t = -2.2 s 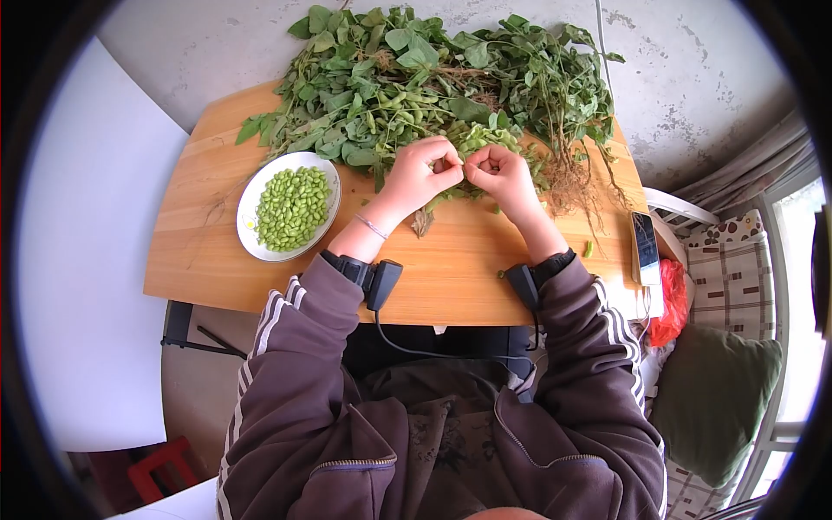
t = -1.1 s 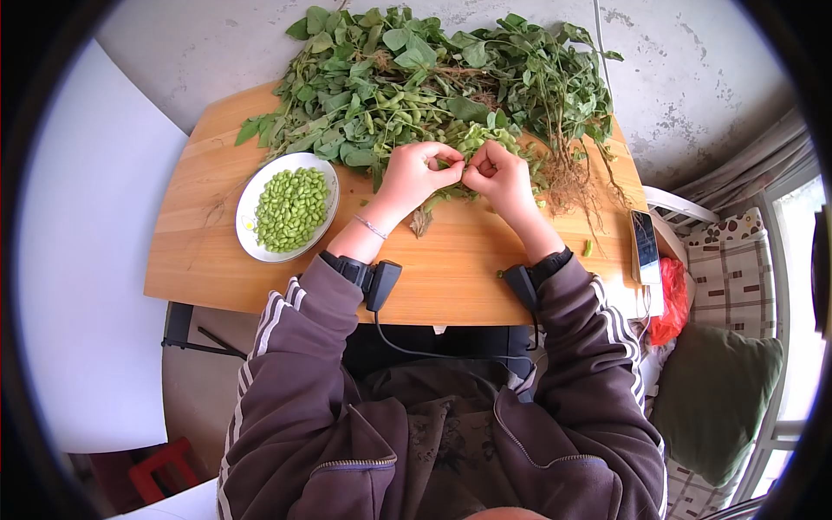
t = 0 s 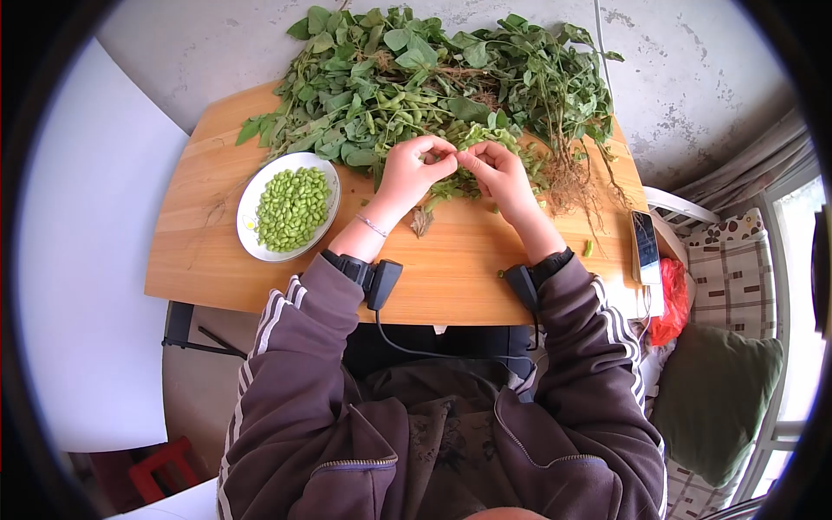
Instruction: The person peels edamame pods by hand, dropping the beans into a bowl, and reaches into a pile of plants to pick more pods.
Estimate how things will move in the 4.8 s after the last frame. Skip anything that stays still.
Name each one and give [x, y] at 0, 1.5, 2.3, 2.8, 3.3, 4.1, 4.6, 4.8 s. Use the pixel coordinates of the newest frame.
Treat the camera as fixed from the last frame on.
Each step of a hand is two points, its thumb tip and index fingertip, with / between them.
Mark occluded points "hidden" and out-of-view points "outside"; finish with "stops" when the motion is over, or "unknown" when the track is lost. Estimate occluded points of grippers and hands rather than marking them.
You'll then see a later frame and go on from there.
green edamame pod: hidden hidden [440, 173] [464, 146] [458, 150] [464, 152] [473, 147] [475, 148]
left hand: [455, 159]/[453, 154] [453, 151]/[453, 146] [446, 134]/[457, 133] [459, 154]/[459, 143] [454, 156]/[459, 143] [459, 160]/[458, 152] [459, 157]/[468, 149] [455, 159]/[469, 150]
right hand: [463, 156]/[466, 160] [475, 147]/[473, 152] [448, 176]/[447, 159] [476, 147]/[477, 148] [468, 155]/[473, 166] [468, 153]/[472, 172] [482, 143]/[483, 172] [483, 143]/[486, 172]

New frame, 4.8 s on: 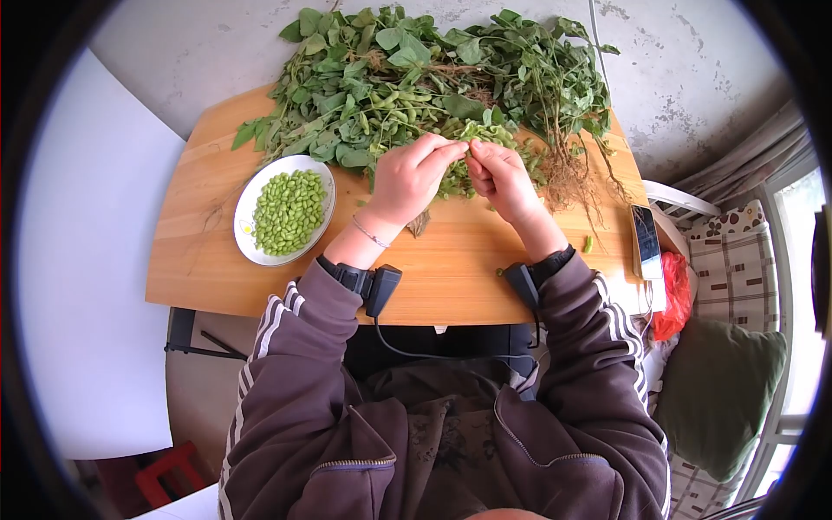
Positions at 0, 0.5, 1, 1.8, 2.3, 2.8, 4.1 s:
right hand: [477, 140]/[482, 170] [486, 138]/[482, 171] [477, 137]/[477, 167] [469, 141]/[468, 159] [466, 150]/[467, 153] [469, 149]/[465, 149] [470, 150]/[471, 154]

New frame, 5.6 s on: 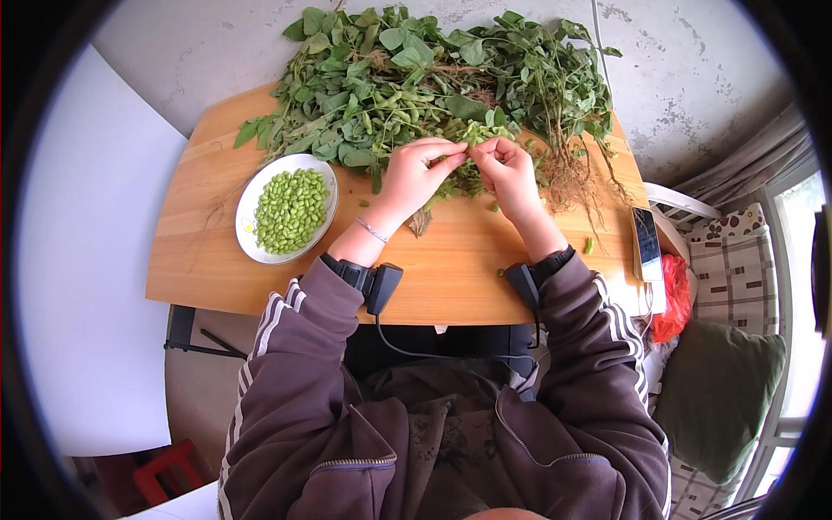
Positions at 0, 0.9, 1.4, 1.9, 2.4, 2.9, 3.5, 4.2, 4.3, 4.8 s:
green edamame pod: [469, 148] [459, 146] [459, 147] [456, 147] [455, 147] [452, 145] [449, 147] [455, 151] stops
left hand: [464, 158]/[464, 146] [455, 156]/[458, 155] [455, 157]/[456, 157] [454, 156]/[454, 154] [453, 157]/[450, 157] [450, 151]/[449, 148] stops
right hand: [474, 149]/[478, 156] [467, 151]/[467, 152] [468, 150]/[468, 153] [466, 148]/[464, 149] [464, 150]/[461, 150] [458, 161]/[460, 143] [456, 162]/[458, 153] [460, 163]/[465, 150] [462, 161]/[467, 151] [470, 149]/[465, 150]

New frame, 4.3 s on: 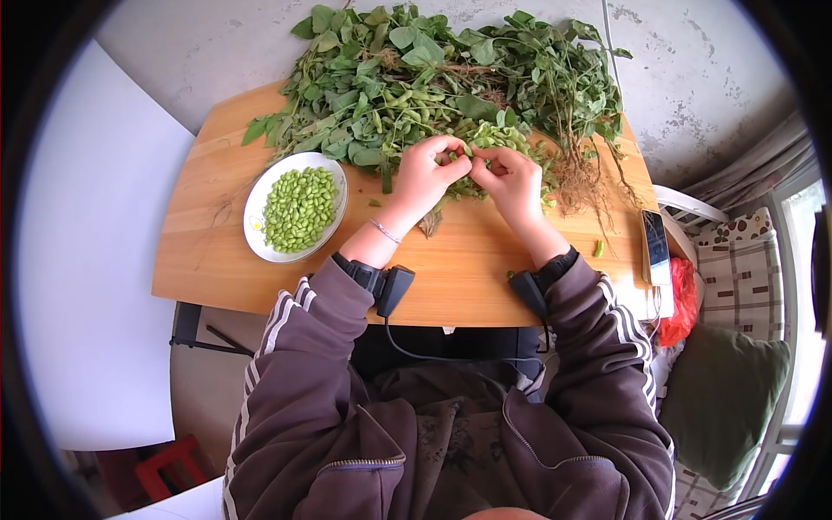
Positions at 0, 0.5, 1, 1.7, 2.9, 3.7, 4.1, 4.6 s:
right hand: [473, 162]/[478, 152] [482, 150]/[477, 151] [483, 150]/[479, 152] [483, 149]/[477, 153] [481, 149]/[473, 158] [476, 154]/[477, 143] [480, 147]/[477, 147] [484, 144]/[482, 146]

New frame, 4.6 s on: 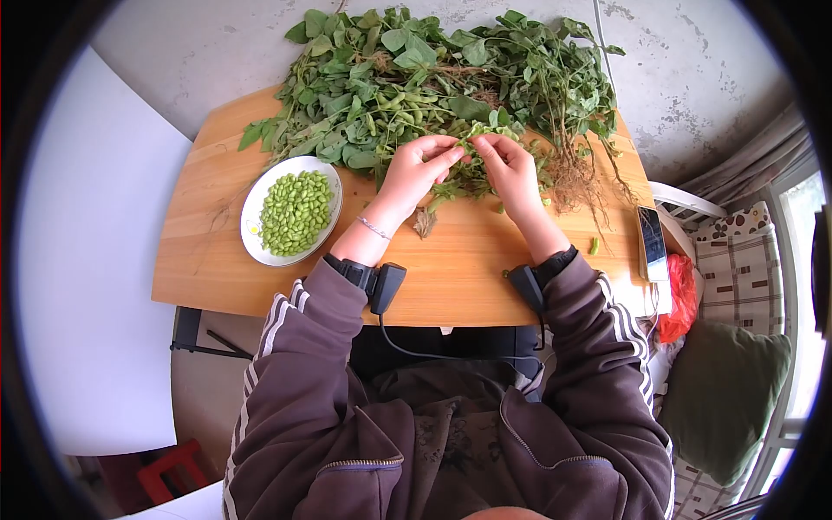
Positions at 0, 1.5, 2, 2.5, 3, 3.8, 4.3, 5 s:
green edamame pod: [467, 146] [454, 142] [452, 140] [450, 141] [450, 142] [449, 139] [456, 144] [461, 143]
left hand: [461, 152]/[463, 145] [459, 150]/[455, 149] [457, 151]/[453, 154] [455, 150]/[450, 155] [454, 152]/[452, 159] [446, 146]/[451, 143] [452, 148]/[456, 145] [455, 149]/[459, 143]
right hand: [476, 145]/[474, 147] [470, 149]/[469, 148] [470, 149]/[470, 151] [466, 158]/[467, 144] [463, 158]/[465, 153] [483, 145]/[479, 157] [468, 150]/[468, 147] [480, 145]/[472, 147]

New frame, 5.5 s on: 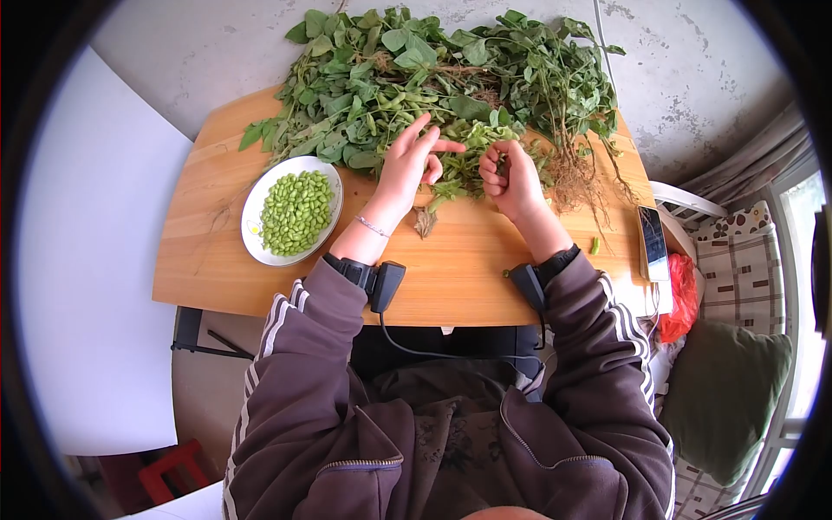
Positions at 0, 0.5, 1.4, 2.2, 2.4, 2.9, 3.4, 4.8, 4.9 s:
green edamame pod: hidden [451, 168] [468, 144] [464, 154] [467, 154] [472, 152] [474, 157] [469, 152] [477, 148]
left hand: [436, 127]/[432, 114] [435, 126]/[474, 147] [456, 150]/[460, 136] [460, 154]/[462, 158] [458, 146]/[464, 135] [459, 154]/[457, 148] [464, 165]/[456, 157] stops
right hand: [497, 142]/[493, 155] [461, 163]/[458, 160] [483, 143]/[479, 145] [475, 145]/[471, 150] [479, 143]/[474, 153] [484, 138]/[477, 163] [481, 140]/[486, 168] [477, 141]/[480, 166] [486, 137]/[485, 162]

